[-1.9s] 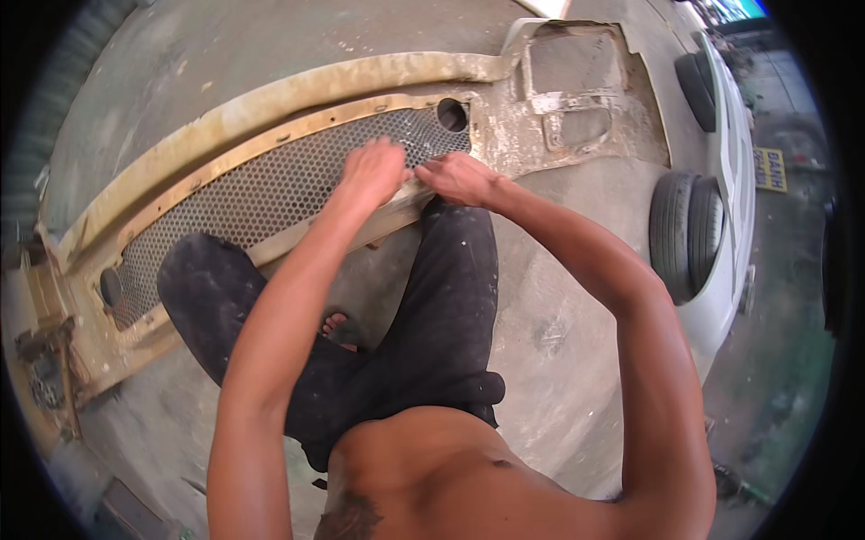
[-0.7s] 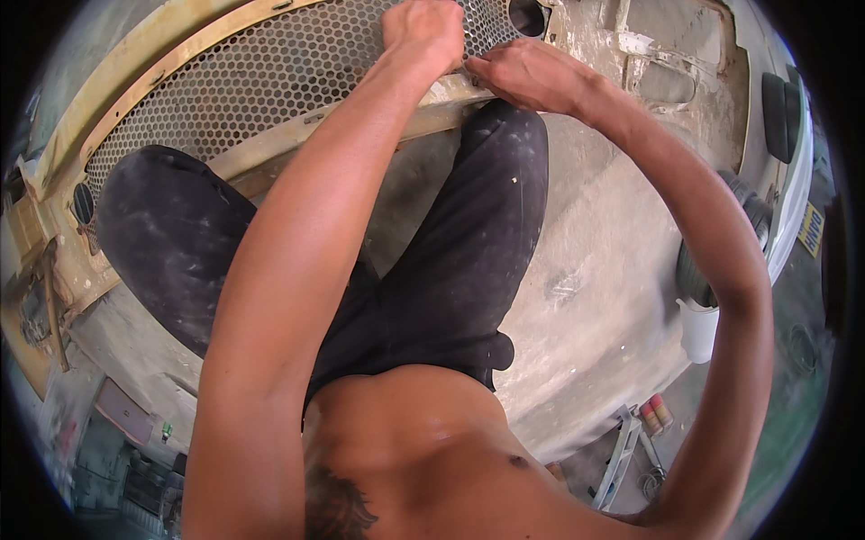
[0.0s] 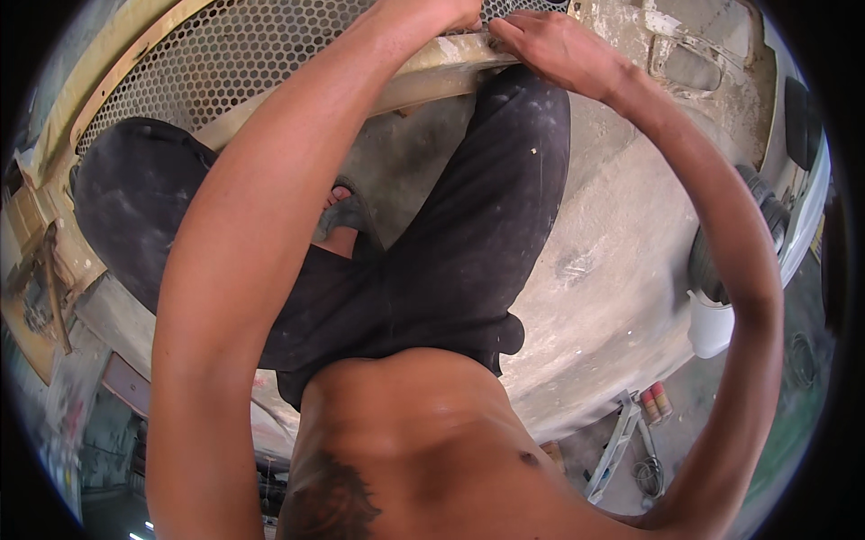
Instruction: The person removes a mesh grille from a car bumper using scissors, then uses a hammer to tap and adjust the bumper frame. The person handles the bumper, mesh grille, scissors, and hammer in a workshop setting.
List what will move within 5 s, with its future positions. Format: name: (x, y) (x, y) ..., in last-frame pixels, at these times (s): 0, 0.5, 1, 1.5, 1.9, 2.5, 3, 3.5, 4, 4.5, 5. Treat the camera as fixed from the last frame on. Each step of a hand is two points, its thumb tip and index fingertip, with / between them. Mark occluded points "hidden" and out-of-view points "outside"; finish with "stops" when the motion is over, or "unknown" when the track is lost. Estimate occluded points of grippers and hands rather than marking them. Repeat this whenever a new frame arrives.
left hand: (461, 18)/(447, 3) (463, 6)/outside outside (455, 13)/outside outside (454, 16)/outside (457, 23)/outside (451, 20)/outside (453, 19)/outside (464, 20)/outside (464, 20)/outside
right hand: (519, 53)/(509, 35) (514, 49)/(513, 36) (510, 41)/(508, 29) (601, 48)/(598, 53) (575, 10)/(574, 21) (562, 7)/(568, 19) outside outside outside outside outside

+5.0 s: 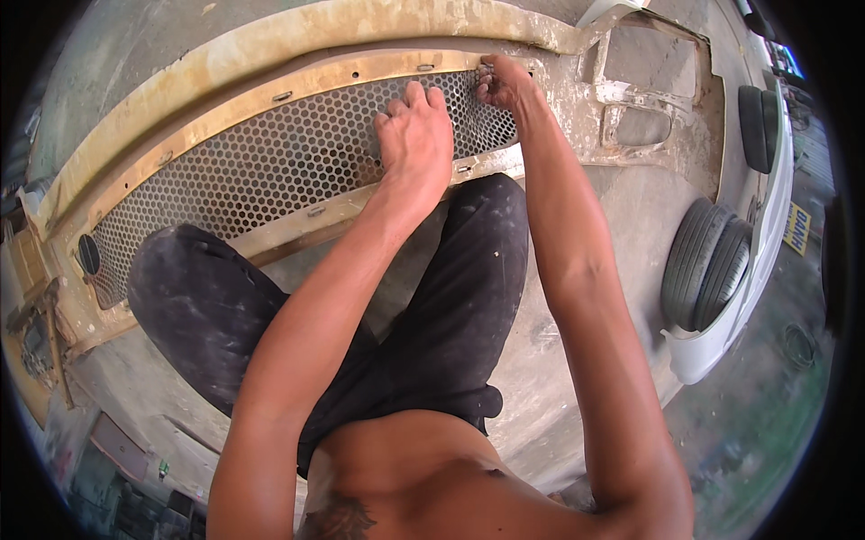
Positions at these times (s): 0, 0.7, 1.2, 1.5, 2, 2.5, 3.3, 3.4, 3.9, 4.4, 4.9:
left hand: (438, 141)/(424, 109) (484, 84)/(475, 70) (479, 59)/(474, 60) (480, 62)/(476, 60) (475, 60)/(471, 57) (405, 54)/(383, 33) (421, 69)/(405, 59) (422, 69)/(405, 54) (441, 75)/(412, 45) (447, 78)/(414, 42) (451, 82)/(418, 48)
right hand: (484, 58)/(483, 64) (531, 87)/(520, 94) (528, 215)/(541, 234) (525, 210)/(535, 232) (524, 208)/(532, 229) (545, 182)/(552, 189) (486, 63)/(482, 68) (485, 64)/(482, 68) (486, 64)/(488, 68) (494, 78)/(494, 61) (500, 77)/(497, 68)

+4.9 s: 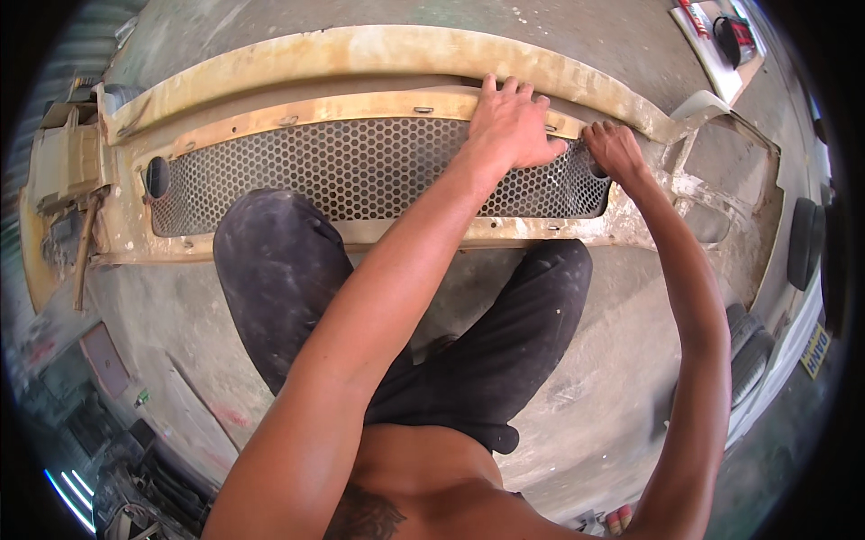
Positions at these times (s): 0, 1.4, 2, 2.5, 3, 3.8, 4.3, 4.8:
left hand: (561, 144)/(539, 102) (579, 128)/(578, 126) (579, 117)/(578, 117) (578, 136)/(580, 134) (582, 138)/(581, 135) (346, 402)/(345, 373) unknown
right hand: (595, 147)/(594, 137) (577, 294)/(580, 316) (572, 287)/(572, 309) (570, 292)/(577, 313) (570, 294)/(578, 314) (531, 400)/(504, 410) (664, 457)/(643, 440) (794, 206)/(776, 213)

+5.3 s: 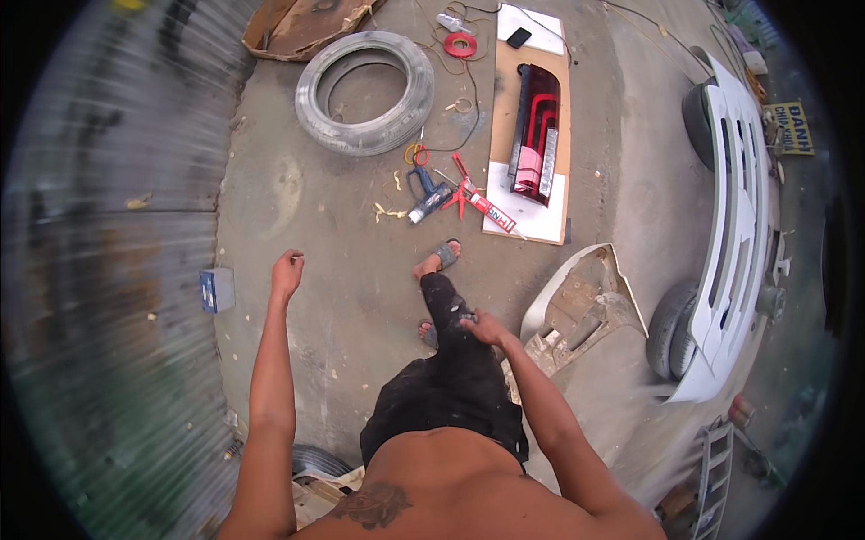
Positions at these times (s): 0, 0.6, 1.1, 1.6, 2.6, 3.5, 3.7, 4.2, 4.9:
scissors with red and yellow handles: (416, 151) (416, 151) (363, 178) (426, 288) (459, 418) (476, 401) stops
strip of yellowish masking tape: (388, 212) (388, 212) (388, 212) (388, 212) (388, 212) (388, 212) (423, 215) (489, 222) hidden
left hand: (300, 260)/(300, 257) (396, 159)/(388, 161) (361, 169)/(351, 164) (409, 265)/(407, 268) (458, 424)/(450, 406) (506, 311)/(509, 308) (504, 309)/(507, 306) (526, 198)/(526, 192) (472, 253)/(477, 245)
right hand: (461, 319)/(473, 312) (430, 293)/(448, 295) (378, 282)/(396, 291) (412, 297)/(414, 302) (452, 412)/(455, 407) (464, 403)/(463, 391) (468, 409)/(465, 397) (465, 411)/(463, 401) (470, 399)/(470, 395)

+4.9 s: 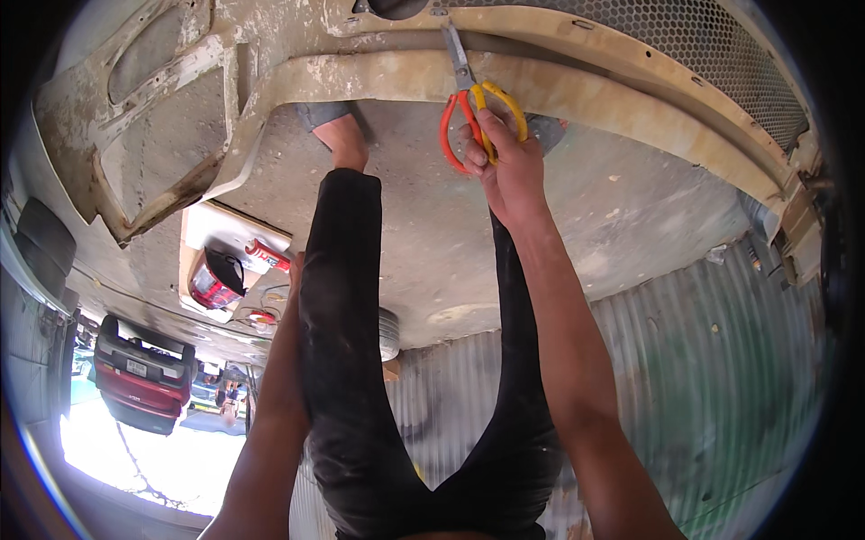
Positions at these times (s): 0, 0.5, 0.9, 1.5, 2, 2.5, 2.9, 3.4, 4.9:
scissors with red and yellow handles: (470, 89) (456, 90) (454, 98) (448, 85) (440, 81) (442, 82) (440, 73) (461, 71) (748, 180)
left hand: (309, 265)/(302, 255) (292, 244)/(293, 243) (284, 223)/(276, 207) (406, 93)/(413, 97) (411, 94)/(428, 89) (411, 97)/(429, 90) (407, 80)/(432, 84) (426, 83)/(454, 86) (664, 60)/(621, 26)
right hand: (482, 111)/(472, 104) (473, 117)/(462, 106) (433, 127)/(477, 96) (435, 108)/(470, 78) (427, 108)/(459, 85) (430, 108)/(462, 84) (428, 94)/(457, 77) (453, 86)/(480, 74) (748, 196)/(750, 178)

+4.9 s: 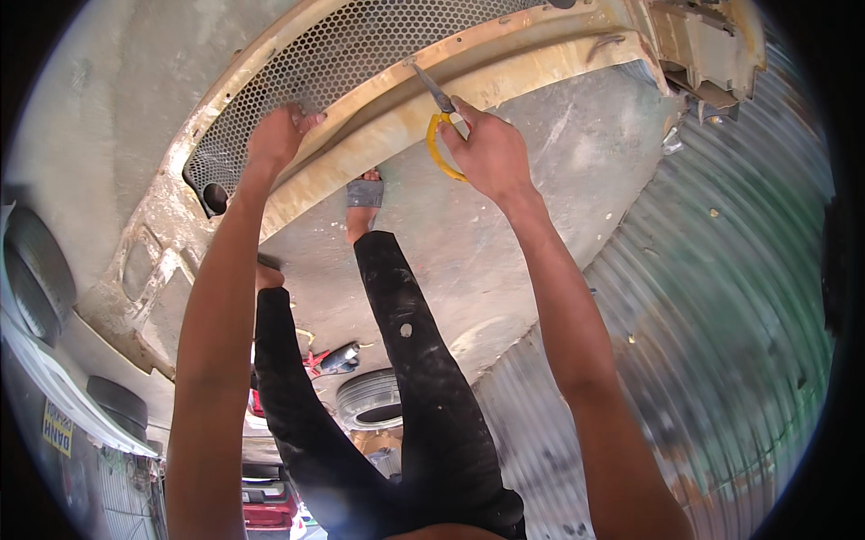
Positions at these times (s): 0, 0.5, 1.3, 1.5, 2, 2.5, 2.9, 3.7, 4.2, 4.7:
scissors with red and yellow handles: (446, 111) (446, 107) (435, 97) (451, 113) (440, 63) (319, 23) (310, 8) (280, 22) (261, 41) (285, 48)
left hand: (321, 117)/(296, 122) (320, 120)/(294, 121) (319, 118)/(293, 116) (318, 126)/(299, 129) (215, 227)/(212, 228) (254, 155)/(256, 158) (399, 213)/(397, 216) (388, 312)/(373, 318) (389, 308)/(376, 316) (335, 216)/(321, 216)
right hand: (447, 128)/(461, 100) (447, 126)/(460, 107) (436, 113)/(449, 96) (448, 122)/(459, 102) (435, 77)/(446, 52) (322, 42)/(347, 3) (320, 21)/outside (290, 25)/(293, 8) (275, 19)/(282, 11) (306, 38)/(302, 39)

